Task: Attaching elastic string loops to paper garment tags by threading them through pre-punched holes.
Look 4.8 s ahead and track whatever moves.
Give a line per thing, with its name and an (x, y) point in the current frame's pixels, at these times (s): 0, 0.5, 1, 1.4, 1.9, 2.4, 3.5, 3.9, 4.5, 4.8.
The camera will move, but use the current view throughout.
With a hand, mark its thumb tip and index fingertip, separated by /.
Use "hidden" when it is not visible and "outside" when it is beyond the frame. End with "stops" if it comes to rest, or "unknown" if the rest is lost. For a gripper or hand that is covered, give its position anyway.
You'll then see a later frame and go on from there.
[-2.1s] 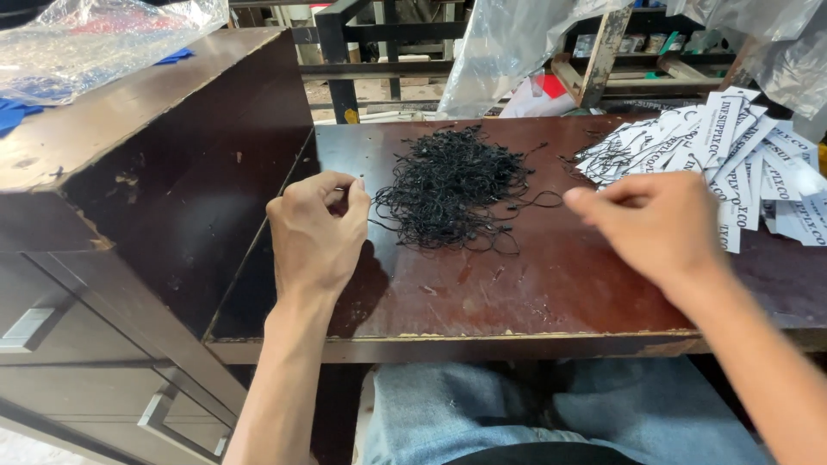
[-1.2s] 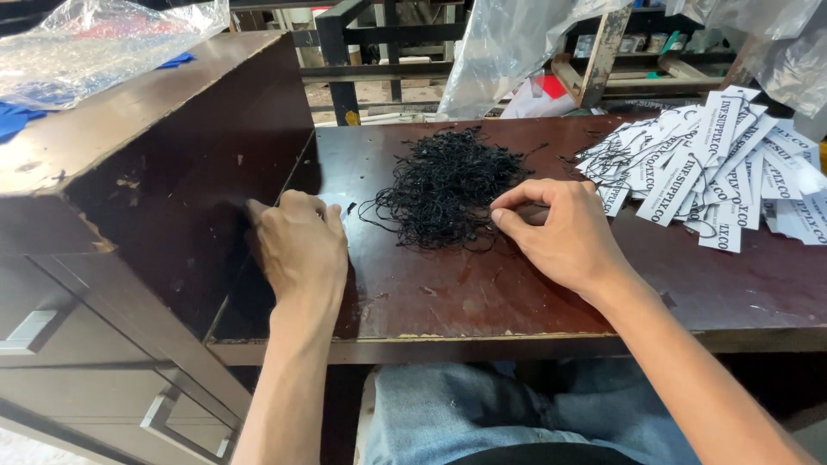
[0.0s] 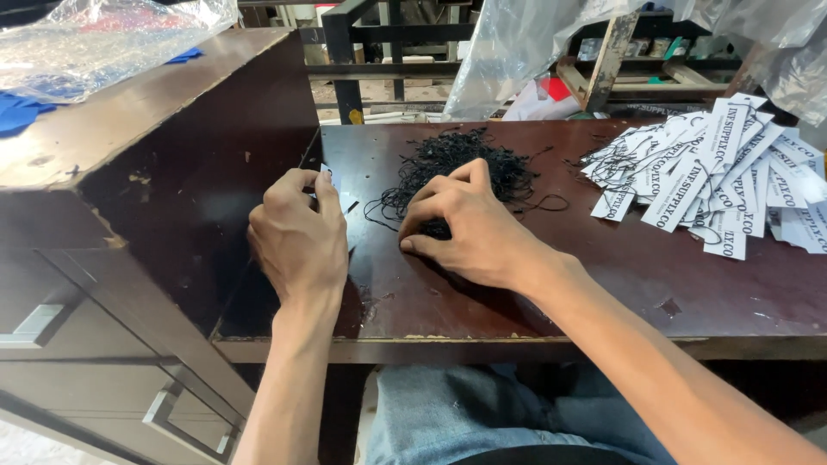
white printed garment tag: (327, 187) (331, 192) (340, 208) (436, 206) (481, 232) (483, 204) (459, 172) (467, 172) (462, 172) (448, 165)
black elastic string loop: hidden (503, 157) (604, 107) (524, 181) (509, 191) (511, 187) (505, 205) (497, 202) (510, 196) (502, 189)
left hand: (316, 180)/(324, 185) (318, 179)/(325, 181) (340, 188)/(337, 187) (426, 161)/(434, 154) (492, 188)/(497, 187) (461, 179)/(463, 169) (495, 191)/(463, 171) (499, 199)/(470, 175) (486, 189)/(468, 173) (471, 183)/(449, 168)
right hand: (409, 243)/(406, 243) (507, 123)/(500, 129) (648, 87)/(644, 82) (531, 173)/(530, 161) (501, 189)/(500, 189) (508, 189)/(501, 189) (503, 194)/(495, 196) (492, 199)/(487, 202) (514, 185)/(500, 187) (516, 184)/(508, 181)

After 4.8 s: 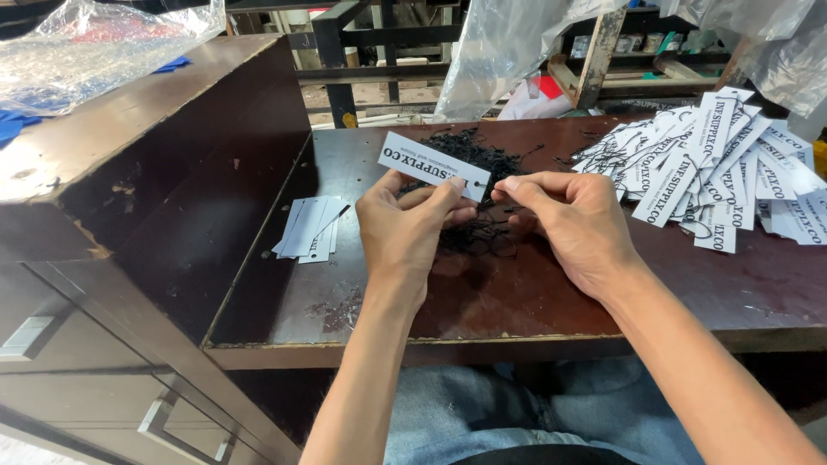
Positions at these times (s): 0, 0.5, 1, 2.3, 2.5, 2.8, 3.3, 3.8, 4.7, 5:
white printed garment tag: (434, 167) (390, 134) (355, 129) (417, 162) (457, 167) (495, 143) (697, 121) (696, 130) stops
black elastic string loop: (488, 189) (467, 167) (455, 160) (473, 199) (485, 205) (500, 199) hidden hidden hidden hidden
left hand: (457, 184)/(435, 169) (417, 146)/(401, 142) (387, 139)/(373, 139) (430, 180)/(422, 168) (465, 187)/(463, 173) (421, 174)/(416, 162) (343, 209)/(324, 202) (344, 203)/(326, 199) (460, 209)/(460, 199) (436, 181)/(439, 175)
right hand: (502, 183)/(495, 180) (499, 186)/(496, 185) (506, 181)/(503, 180) (495, 184)/(491, 187) (489, 194)/(483, 196) (508, 179)/(503, 184) (706, 149)/(706, 160) (683, 143)/(688, 146) (504, 199)/(503, 196) (532, 191)/(526, 183)

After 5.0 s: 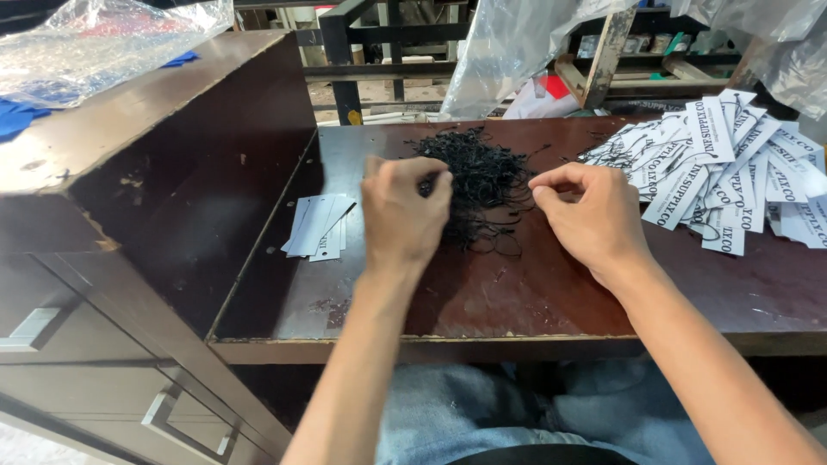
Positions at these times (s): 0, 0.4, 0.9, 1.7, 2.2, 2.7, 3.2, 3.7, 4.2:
white printed garment tag: hidden hidden hidden hidden hidden hidden (309, 204) (437, 218) (463, 227)
black elastic string loop: hidden hidden hidden (488, 232) (494, 218) (521, 199) (517, 199) (485, 201) (485, 193)
left hand: (443, 178)/(446, 172) (338, 204)/(319, 192) (335, 205)/(326, 196) (311, 210)/(314, 197) (326, 208)/(316, 199) (300, 212)/(294, 183) (312, 187)/(310, 170) (436, 191)/(447, 157) (469, 188)/(472, 179)
right hand: (539, 190)/(533, 182) (548, 202)/(524, 189) (481, 240)/(475, 224) (480, 229)/(481, 233) (488, 198)/(496, 208) (519, 168)/(518, 176) (518, 179)/(516, 169) (479, 185)/(485, 179) (474, 195)/(476, 181)

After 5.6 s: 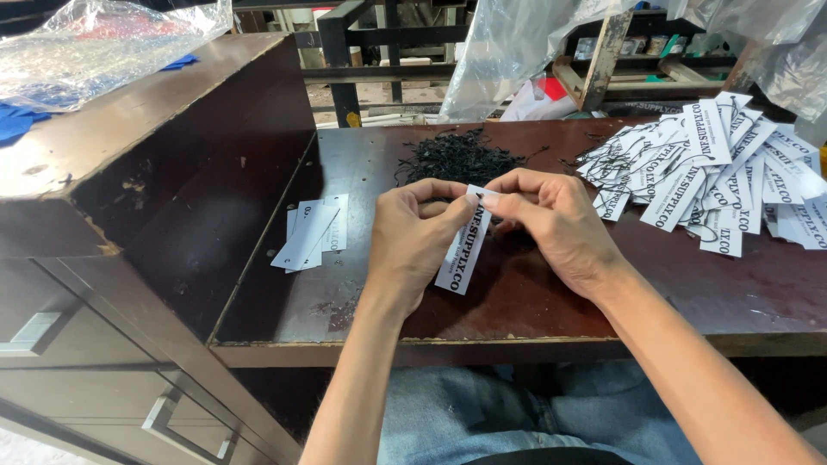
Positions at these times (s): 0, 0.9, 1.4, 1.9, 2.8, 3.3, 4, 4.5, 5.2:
white printed garment tag: (465, 239) (471, 236) (474, 210) (446, 190) (405, 175) (437, 191) (527, 147) (737, 115) (726, 132)
black elastic string loop: (479, 195) (489, 190) (483, 181) (448, 172) (394, 158) (425, 173) hidden hidden hidden
left hand: (472, 205)/(474, 197) (474, 211)/(474, 198) (455, 190)/(455, 181) (424, 170)/(415, 160) (383, 156)/(374, 141) (413, 172)/(406, 158) (382, 174)/(385, 161) (332, 221)/(321, 207) (333, 223)/(321, 212)
right hand: (477, 196)/(468, 200) (492, 177)/(484, 181) (501, 175)/(499, 182) (548, 168)/(542, 167) (528, 239)/(527, 240) (489, 228)/(483, 235) (562, 189)/(558, 183) (753, 140)/(764, 149) (432, 186)/(445, 163)

